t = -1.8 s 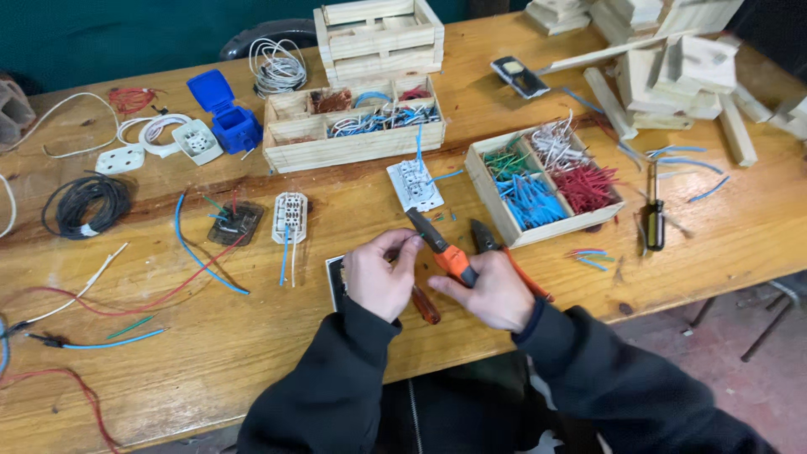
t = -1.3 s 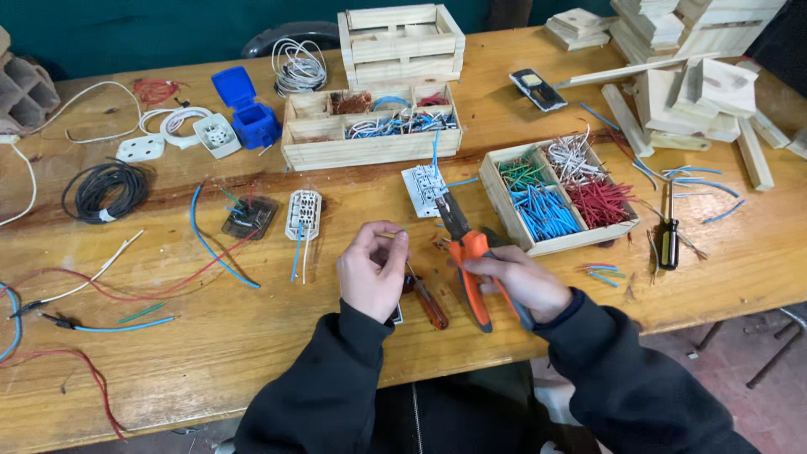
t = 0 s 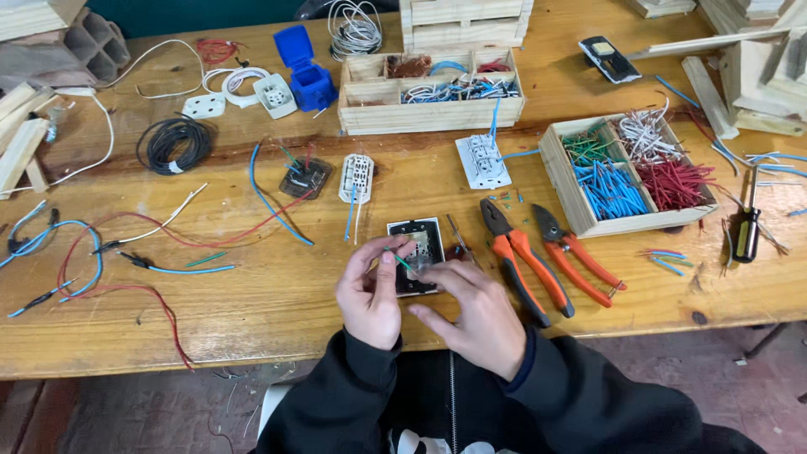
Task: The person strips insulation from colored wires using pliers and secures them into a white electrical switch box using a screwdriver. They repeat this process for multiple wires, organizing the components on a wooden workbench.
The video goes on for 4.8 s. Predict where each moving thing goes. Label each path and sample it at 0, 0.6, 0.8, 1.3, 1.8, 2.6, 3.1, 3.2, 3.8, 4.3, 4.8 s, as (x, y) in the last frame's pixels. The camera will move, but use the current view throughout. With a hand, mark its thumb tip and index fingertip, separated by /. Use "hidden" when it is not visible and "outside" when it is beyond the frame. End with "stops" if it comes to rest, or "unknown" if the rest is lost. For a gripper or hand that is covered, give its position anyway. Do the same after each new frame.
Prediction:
orange and gray pliers: (517, 250) (517, 250) (517, 250) (517, 250) (538, 221) (522, 273) (515, 279) stops
short green wire: (402, 262) (416, 257) (444, 275) (449, 281) (435, 280) (437, 290) stops
left hand: (388, 253)/(397, 244) (420, 262)/(393, 224) (434, 278)/(438, 274) (448, 287)/(452, 279) (436, 286)/(439, 277) (429, 289)/(440, 289) (430, 292)/(435, 292) stops
right hand: (411, 308)/(417, 277) (443, 261)/(437, 261) (456, 273)/(450, 270) (488, 271)/(521, 263) (537, 215)/(533, 238) (529, 277)/(525, 270) (533, 280)/(526, 279) (532, 280)/(525, 277) (535, 277)/(527, 278) (531, 284)/(524, 278) (525, 284)/(520, 278)

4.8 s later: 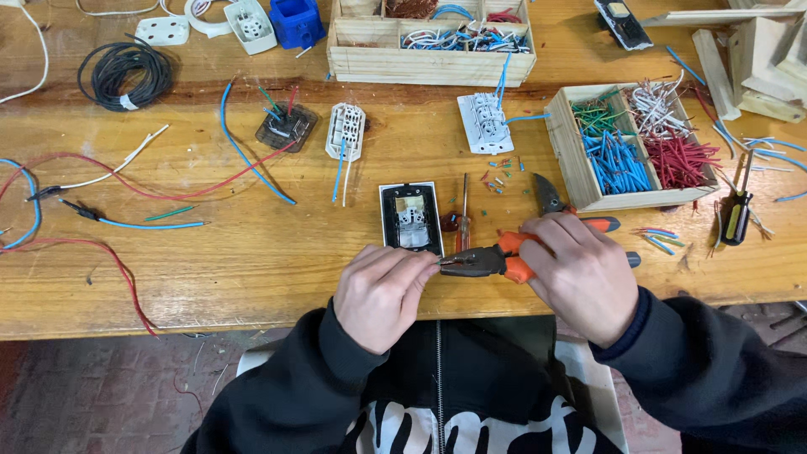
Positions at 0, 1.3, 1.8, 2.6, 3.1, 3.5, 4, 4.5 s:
short green wire: (438, 262) (425, 266) (406, 270) (416, 267) (412, 268) (420, 268) (409, 270) (402, 265)

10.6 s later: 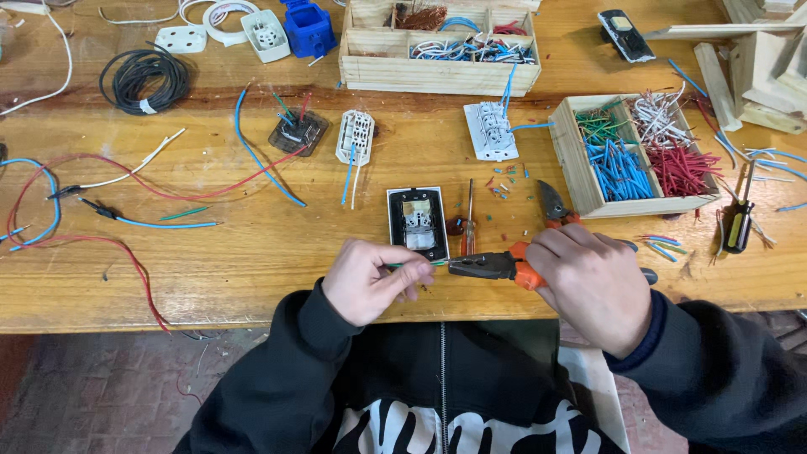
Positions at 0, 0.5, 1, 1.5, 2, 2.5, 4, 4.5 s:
short green wire: (414, 265) (411, 265) (397, 257) (407, 264) (415, 263) (435, 259) stops
left hand: (428, 265)/(434, 271) (424, 269)/(431, 268) (406, 262)/(409, 251) (421, 271)/(424, 258) (431, 271)/(434, 255) (431, 257)/(439, 255) stops

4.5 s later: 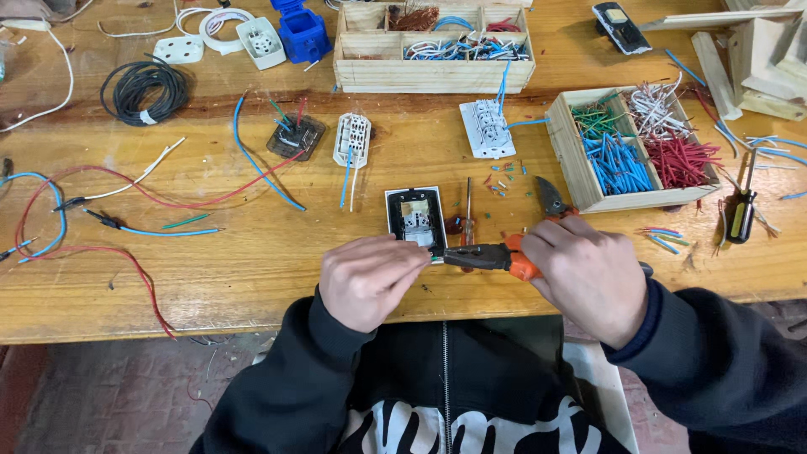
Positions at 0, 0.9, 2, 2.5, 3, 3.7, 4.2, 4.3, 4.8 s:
orange and gray pliers: (517, 257) (530, 261) (527, 263) (519, 264) (516, 265) (517, 265) (516, 268) (516, 269) (550, 208)
short green wire: (432, 260) (427, 257) (431, 258) (437, 262) (435, 265) (421, 265) (433, 265) (435, 264) (408, 243)
left hand: (425, 262)/(434, 261) (420, 258)/(428, 263) (428, 263)/(434, 267) (429, 265)/(437, 271) (431, 267)/(437, 268) (430, 265)/(437, 256) (428, 269)/(439, 270) (427, 271)/(438, 272) (402, 236)/(410, 236)
right hand: (533, 267)/(531, 253) (545, 266)/(542, 256) (546, 271)/(540, 257) (539, 272)/(532, 255) (535, 275)/(528, 258) (534, 274)/(529, 262) (533, 276)/(531, 267) (530, 277)/(528, 266) (545, 237)/(565, 228)

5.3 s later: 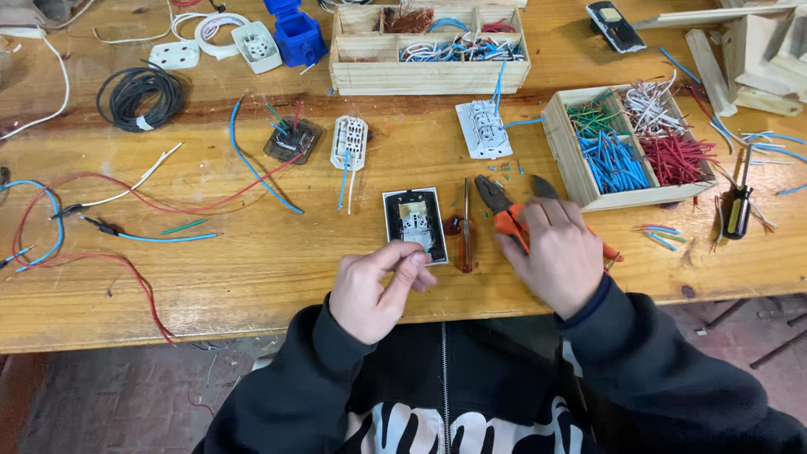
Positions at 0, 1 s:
short green wire: (424, 259) (451, 289)
left hand: (416, 255)/(428, 263) (444, 290)/(440, 307)
right hand: (504, 240)/(524, 224) (469, 286)/(457, 294)

